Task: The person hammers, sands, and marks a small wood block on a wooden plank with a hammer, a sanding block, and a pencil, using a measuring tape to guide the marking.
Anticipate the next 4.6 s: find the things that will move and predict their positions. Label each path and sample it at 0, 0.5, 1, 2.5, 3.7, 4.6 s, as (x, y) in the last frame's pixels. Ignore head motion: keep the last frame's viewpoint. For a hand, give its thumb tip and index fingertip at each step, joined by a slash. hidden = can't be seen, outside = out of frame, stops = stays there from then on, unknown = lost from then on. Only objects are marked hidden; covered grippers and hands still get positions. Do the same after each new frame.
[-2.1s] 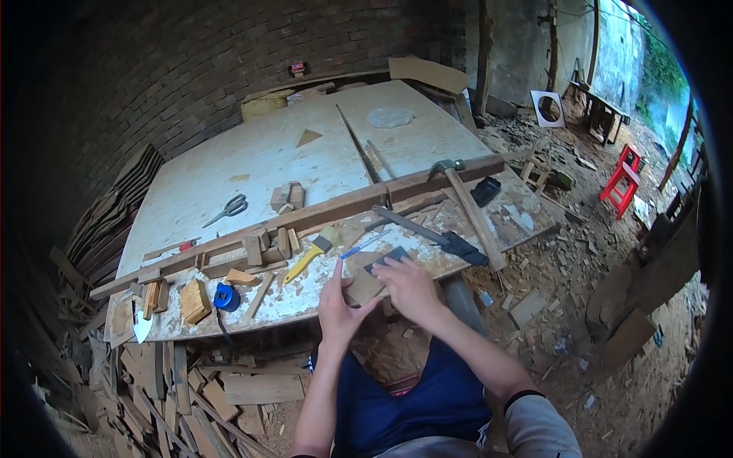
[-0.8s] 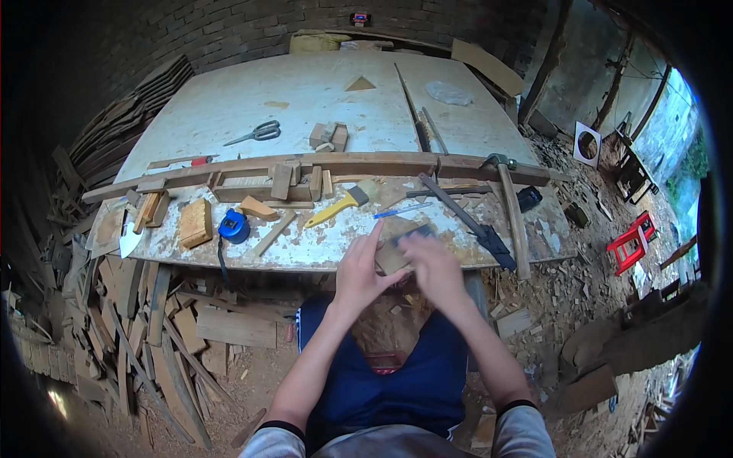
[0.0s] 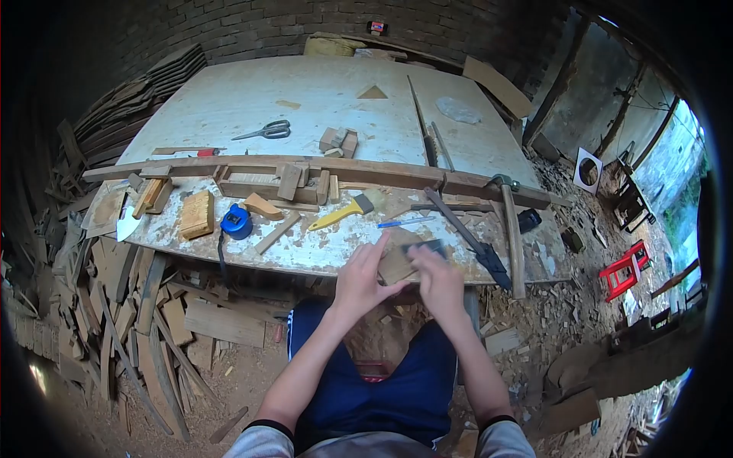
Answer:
small flat wood block: (399, 259) (402, 249) (404, 252) (381, 252) (398, 248) (379, 265)
dark sanding pad: (425, 250) (407, 266) (405, 276) (429, 228) (454, 231) (424, 255)
left hand: (396, 284)/(386, 229) (393, 281)/(386, 236) (398, 283)/(385, 238) (386, 260)/(380, 245) (389, 258)/(374, 258) (388, 279)/(376, 224)
right hand: (418, 269)/(411, 252) (406, 284)/(396, 274) (398, 294)/(387, 283) (408, 250)/(403, 233) (446, 242)/(442, 227) (401, 277)/(394, 259)

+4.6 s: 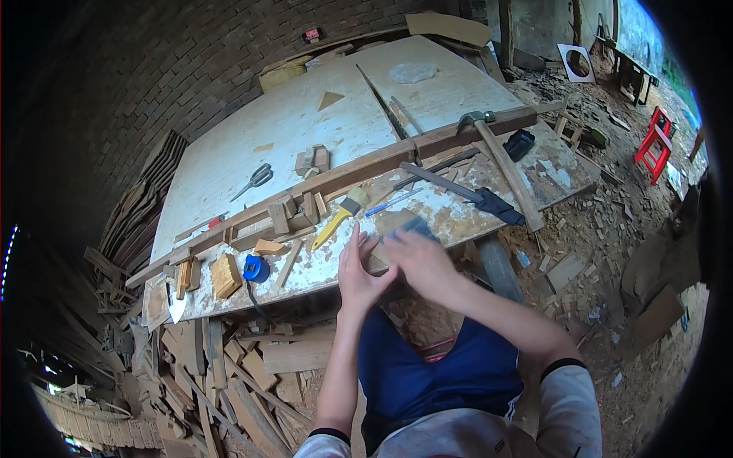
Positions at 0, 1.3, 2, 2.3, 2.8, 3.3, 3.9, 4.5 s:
small flat wood block: (381, 254) (403, 227) (396, 227) (402, 234) stops
dark sanding pad: (411, 230) (398, 239) (396, 236) (357, 227) (323, 243) (309, 247) stops
claw hammer with wooden handle: (505, 167) (499, 157) (482, 178) (452, 198) (448, 199) (438, 204) stops
left hand: (392, 265)/(355, 222) (384, 263)/(386, 244) (381, 260)/(382, 244) (353, 251)/(353, 242) (340, 243)/(320, 225) (350, 223)/(341, 226) (364, 221)/(360, 217) (392, 228)/(393, 223)
right hand: (399, 259)/(386, 245) (500, 184)/(512, 159) (455, 208)/(449, 186) (437, 219)/(432, 206) (439, 227)/(436, 214) (437, 235)/(433, 221) stops

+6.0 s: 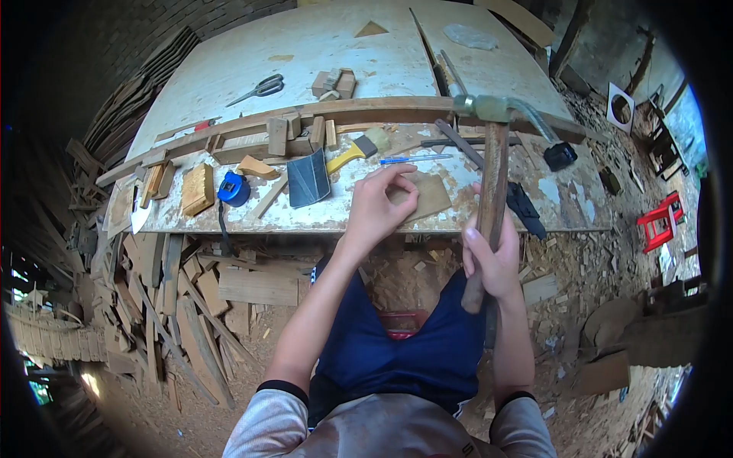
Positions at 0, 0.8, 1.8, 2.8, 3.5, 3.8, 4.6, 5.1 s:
small flat wood block: (424, 197) (422, 195) (421, 195) (414, 200) (412, 200) (409, 201) (407, 204) (417, 201)
claw hammer with wooden handle: (493, 195) (465, 236) (468, 237) (508, 230) (467, 241) (457, 242) (455, 241) (458, 177)
left hand: (413, 193)/(412, 169) (411, 195)/(405, 151) (411, 197)/(407, 157) (418, 223)/(377, 155) (420, 224)/(374, 156) (418, 223)/(378, 157) (418, 221)/(376, 157) (413, 209)/(399, 157)
right hand: (468, 227)/(475, 187) (464, 275)/(461, 236) (465, 272)/(464, 231) (501, 288)/(492, 240) (468, 274)/(465, 239) (459, 272)/(454, 238) (455, 270)/(450, 240) (449, 188)/(438, 177)

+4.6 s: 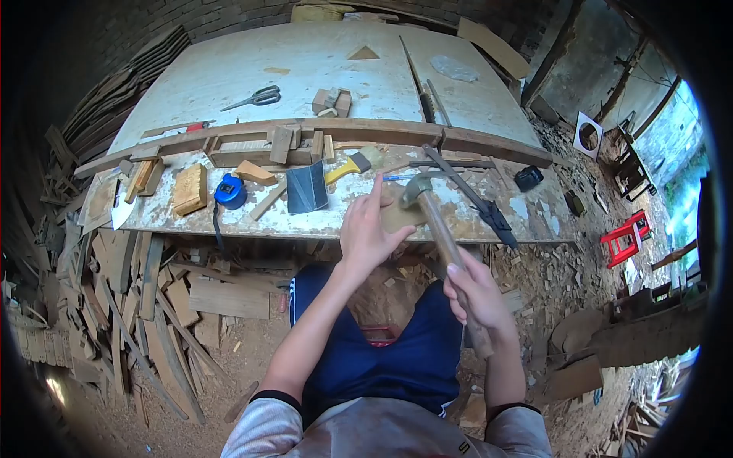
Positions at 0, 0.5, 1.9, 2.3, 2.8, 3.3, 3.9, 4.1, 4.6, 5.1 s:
claw hammer with wooden handle: (446, 245) (448, 193) (438, 191) (436, 191) (437, 192) (451, 196) (461, 187) (466, 204) (472, 187) (472, 199)
left hand: (409, 230)/(377, 172) (406, 219)/(397, 173) (407, 198)/(403, 169) (405, 196)/(404, 164) (415, 201)/(403, 165) (412, 231)/(398, 195) (406, 234)/(388, 166) (406, 234)/(384, 163) (406, 234)/(373, 157) (408, 235)/(379, 161)
right hand: (448, 268)/(439, 245) (438, 202)/(428, 192) (427, 212)/(420, 199) (426, 212)/(420, 200) (426, 211)/(419, 201) (444, 212)/(445, 194) (444, 193)/(443, 172) (423, 195)/(426, 182) (412, 199)/(416, 189) (430, 194)/(437, 186)

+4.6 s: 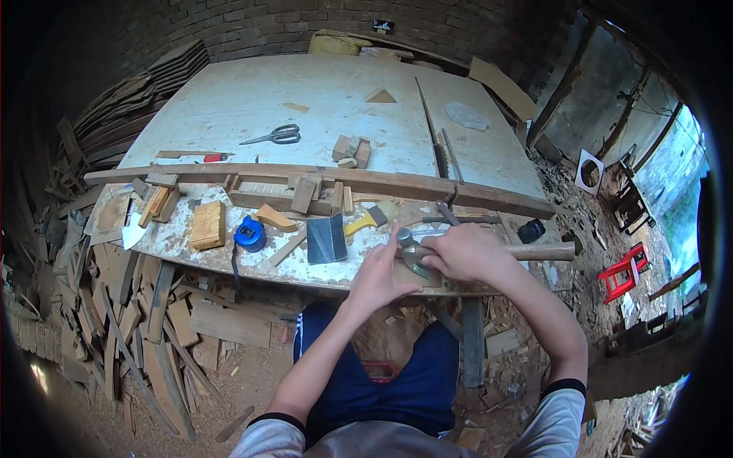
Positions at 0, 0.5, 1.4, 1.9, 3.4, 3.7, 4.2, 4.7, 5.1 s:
claw hammer with wooden handle: (481, 252) (479, 260) (516, 234) (513, 239) (538, 259) stops
yellow-handled paintbrush: (370, 219) (370, 219) (370, 219) (370, 219) (410, 217) (442, 223) (409, 247) (401, 239) (401, 235)
left hand: (418, 289)/(393, 218) (419, 290)/(398, 222) (418, 282)/(416, 277) (412, 268)/(410, 265) (434, 230)/(413, 197) (409, 267)/(393, 213) (410, 285)/(389, 220) (405, 285)/(385, 220) (404, 283)/(385, 220)
right hand: (427, 262)/(430, 251) (443, 256)/(449, 247) (489, 228)/(490, 212) (486, 235)/(493, 216) (428, 281)/(436, 262) (482, 227)/(476, 225) (431, 227)/(435, 232) (418, 242)/(418, 236) (413, 243)/(419, 242)

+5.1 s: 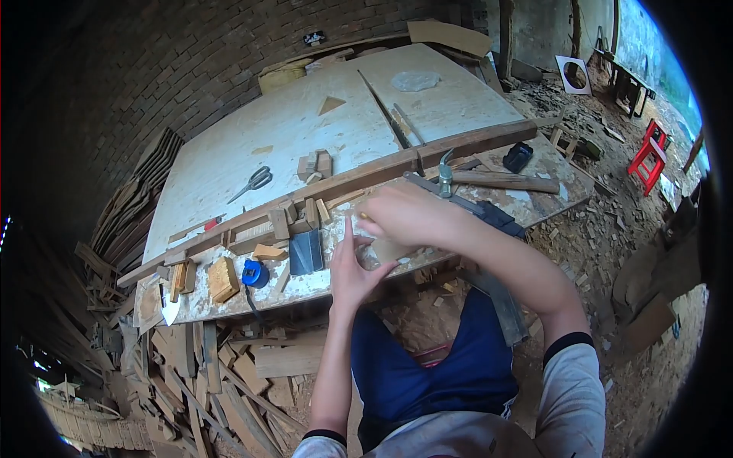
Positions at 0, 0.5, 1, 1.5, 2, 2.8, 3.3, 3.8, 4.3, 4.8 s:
small flat wood block: (392, 248) (393, 245) (388, 243) (396, 240) (402, 234) (391, 238) (390, 238) (403, 246) (414, 249) (415, 248)
yellow-handled paintbrush: (369, 221) (381, 213) (390, 214) (396, 220) (429, 206) (414, 197) (418, 201) (416, 218) (405, 221) (401, 222)
left hand: (393, 264)/(344, 214) (394, 264)/(344, 214) (387, 263)/(346, 218) (386, 251)/(363, 224) (407, 253)/(393, 233) (397, 255)/(381, 215) (393, 255)/(372, 209) (388, 257)/(382, 217) (408, 265)/(386, 213) (410, 267)/(383, 210)
right hand: (364, 225)/(374, 222) (375, 215)/(383, 212) (381, 217)/(384, 212) (390, 214)/(391, 211) (425, 205)/(433, 199) (421, 201)/(422, 196) (408, 209)/(415, 203) (401, 212)/(416, 213) (390, 211)/(402, 213) (399, 224)/(408, 222)

